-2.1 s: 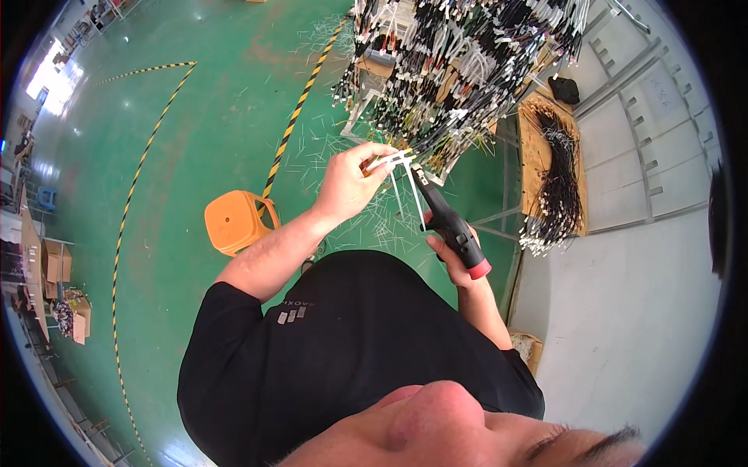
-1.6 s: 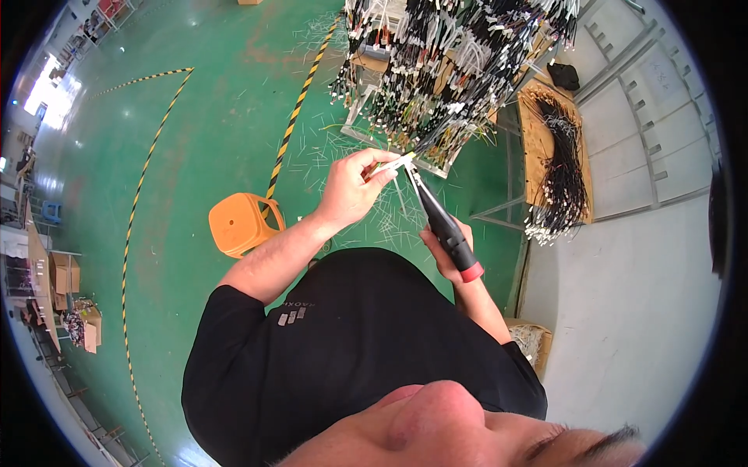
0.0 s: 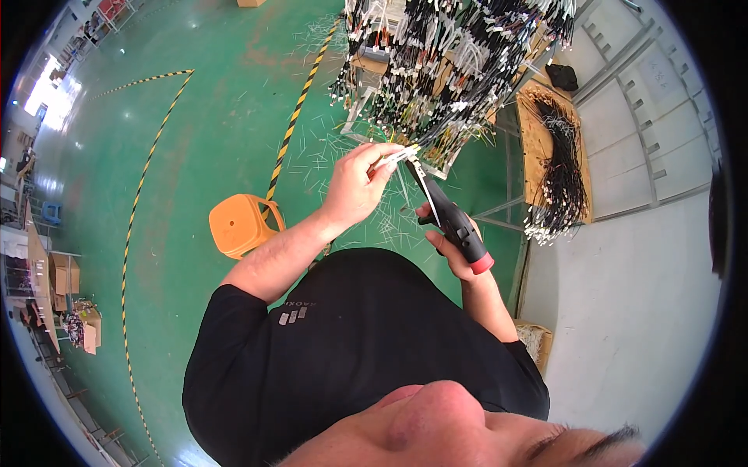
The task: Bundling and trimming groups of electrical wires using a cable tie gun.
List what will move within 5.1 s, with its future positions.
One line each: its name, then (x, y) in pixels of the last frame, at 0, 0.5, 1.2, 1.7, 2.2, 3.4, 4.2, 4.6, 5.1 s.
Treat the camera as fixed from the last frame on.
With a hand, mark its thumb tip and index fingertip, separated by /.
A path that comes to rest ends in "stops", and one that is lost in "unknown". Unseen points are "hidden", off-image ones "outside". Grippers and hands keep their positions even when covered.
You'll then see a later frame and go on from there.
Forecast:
black and red cable tie gun: (452, 219) (441, 224) (440, 215) (437, 217) (435, 221) (430, 217) (485, 226) (496, 232) (504, 212)
thin wire bundle with white labels: (404, 153) (401, 148) (388, 147) (391, 150) (391, 152) (403, 148) (403, 150) (401, 142) (414, 138)
left hand: (389, 164)/(397, 149) (388, 166)/(391, 143) (369, 163)/(379, 144) (374, 167)/(382, 155) (381, 168)/(387, 155) (395, 185)/(389, 148) (391, 184)/(383, 160) (393, 161)/(384, 151) (403, 151)/(398, 142)
right hand: (427, 234)/(426, 209) (428, 224)/(436, 204) (421, 224)/(419, 204) (418, 227)/(414, 207) (414, 230)/(411, 210) (434, 215)/(435, 196) (474, 235)/(479, 223) (483, 240)/(489, 231) (487, 217)/(492, 210)

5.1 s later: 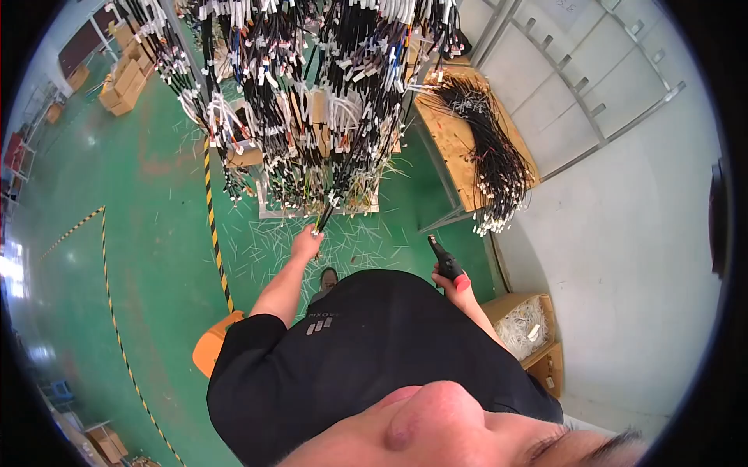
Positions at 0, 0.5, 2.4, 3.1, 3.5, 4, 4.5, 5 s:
black and red cable tie gun: (448, 263) (452, 223) (454, 176) (454, 176) (459, 183) (469, 174) (470, 167) (475, 178)
thick black wire bundle with white cable ties: hidden hidden (378, 117) (378, 117) (375, 112) (409, 108) (376, 130) (420, 138)
left hand: (322, 234)/(313, 224) (321, 230)/(307, 212) (390, 146)/(361, 134) (398, 131)/(367, 103) (385, 127)/(356, 105) (426, 121)/(421, 107) (390, 132)/(382, 131) (436, 156)/(432, 150)
right hand: (432, 278)/(435, 265) (440, 236)/(443, 227) (447, 191)/(443, 181) (445, 189)/(443, 179) (450, 195)/(449, 186) (460, 186)/(458, 176) (458, 178)/(456, 168) (465, 189)/(462, 178)

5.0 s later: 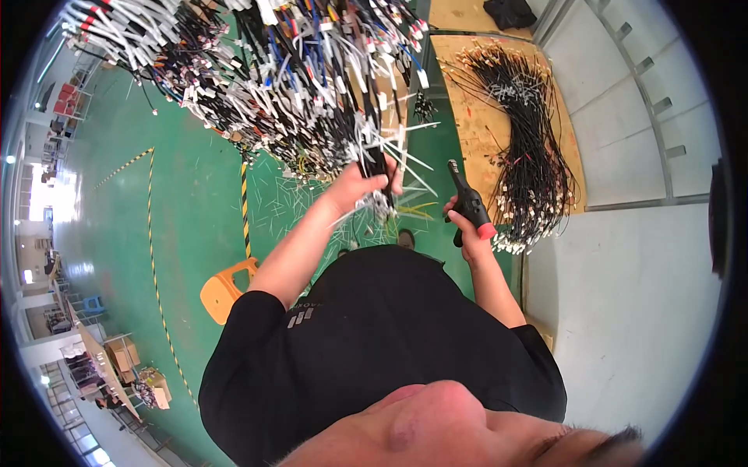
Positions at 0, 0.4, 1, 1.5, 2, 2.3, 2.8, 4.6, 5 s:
black and red cable tie gun: (470, 203) (459, 180) (430, 193) (413, 187) (443, 184) (466, 183) (478, 180) (573, 198) (591, 216)
thick black wire bundle with white cable ties: (374, 152) (360, 165) (366, 158) (401, 145) (418, 136) (436, 132) (445, 131) (525, 138) (537, 135)
left hand: (387, 180)/(393, 168) (375, 197)/(387, 190) (382, 211)/(381, 167) (387, 206)/(385, 176) (386, 208)/(380, 164) (341, 180)/(345, 168) (372, 231)/(387, 232) (318, 169)/(335, 150) (349, 191)/(361, 180)
right hand: (449, 215)/(453, 199) (437, 199)/(440, 176) (413, 231)/(400, 192) (411, 223)/(387, 180) (440, 223)/(430, 206) (459, 224)/(446, 207) (475, 224)/(458, 204) (563, 254)/(547, 234) (567, 292)/(572, 253)

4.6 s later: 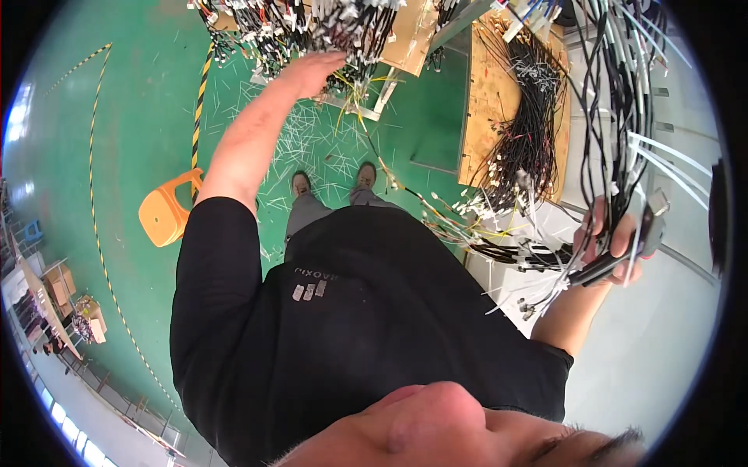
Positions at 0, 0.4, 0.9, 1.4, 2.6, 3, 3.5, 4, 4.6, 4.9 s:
black and red cable tie gun: (645, 233) (665, 262) hidden (633, 273) (554, 171) (512, 114) (509, 121) (500, 126) (566, 180) (540, 181)
thick black wire bundle with white cable ties: (619, 158) (643, 170) hidden (623, 155) (438, 90) (453, 109) (458, 112) (446, 97) (431, 104) (427, 103)
left hand: (318, 77)/(346, 61) (348, 112)/(364, 103) (336, 181)/(337, 178) (399, 159)/(420, 140) (439, 116)/(442, 124) (439, 138)/(429, 180) (438, 144)/(424, 194) (425, 133)/(431, 162) (432, 126)/(435, 141) (443, 123)/(432, 137)
right hand: (622, 273)/(615, 250) (630, 309)/(643, 281) unknown

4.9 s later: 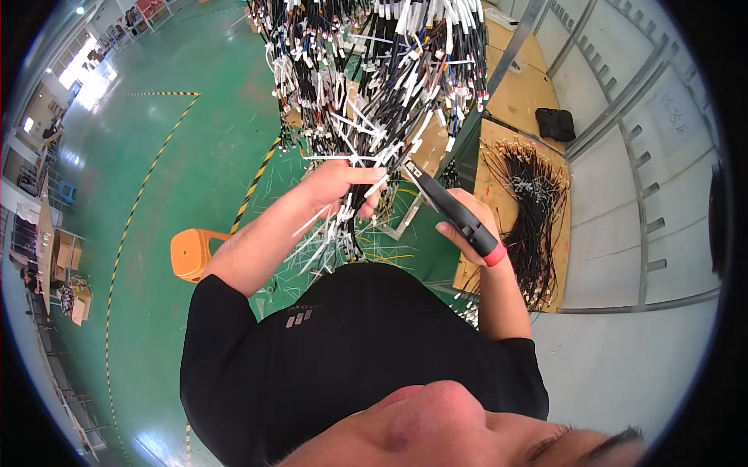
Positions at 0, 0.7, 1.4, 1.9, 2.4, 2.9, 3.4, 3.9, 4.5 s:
black and red cable tie gun: (457, 215) (451, 216) (439, 215) (435, 218) (449, 174) (432, 187) (436, 184) (489, 202) (416, 237)
thick black wire bundle with white cable ties: (374, 161) (374, 154) (380, 152) (376, 154) (379, 154) (372, 147) (370, 146) (358, 148) (364, 158)
left hand: (380, 170)/(380, 184) (375, 155)/(386, 166) (380, 152)/(380, 175) (379, 155)/(379, 178) (388, 170)/(396, 170) (380, 175)/(382, 180) (383, 185)/(380, 182) (363, 163)/(367, 163) (382, 187)/(373, 172)
right hand: (437, 227)/(435, 203) (432, 221)/(436, 202) (421, 215)/(421, 196) (428, 214)/(433, 197) (417, 196)/(417, 168) (414, 194)/(404, 177) (432, 202)/(415, 184) (467, 208)/(463, 189) (417, 226)/(420, 208)

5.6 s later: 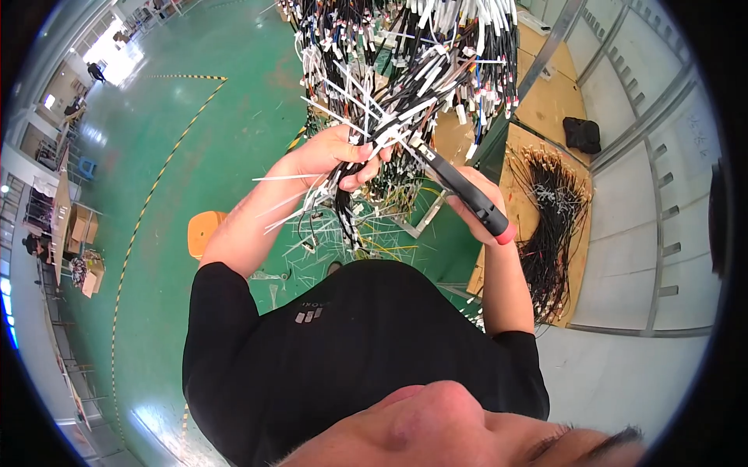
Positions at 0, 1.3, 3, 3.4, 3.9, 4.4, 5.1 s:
black and red cable tie gun: (464, 191) (465, 213) (460, 222) (466, 219) (472, 204) (468, 217) (452, 218)
thick black wire bundle with white cable ties: (376, 135) (396, 142) (408, 137) (411, 138) (411, 137) (404, 131) (409, 142)
left hand: (371, 146)/(384, 158) (398, 157)/(403, 168) (399, 157)/(403, 146) (404, 159)/(404, 150) (407, 156)/(401, 152) (394, 153)/(397, 146) (399, 162)/(403, 153)
right hand: (451, 201)/(445, 177) (455, 212)/(458, 193) (441, 223)/(449, 196) (446, 230)/(455, 200) (445, 219)/(447, 189) (449, 217)/(457, 190) (428, 231)/(439, 202)

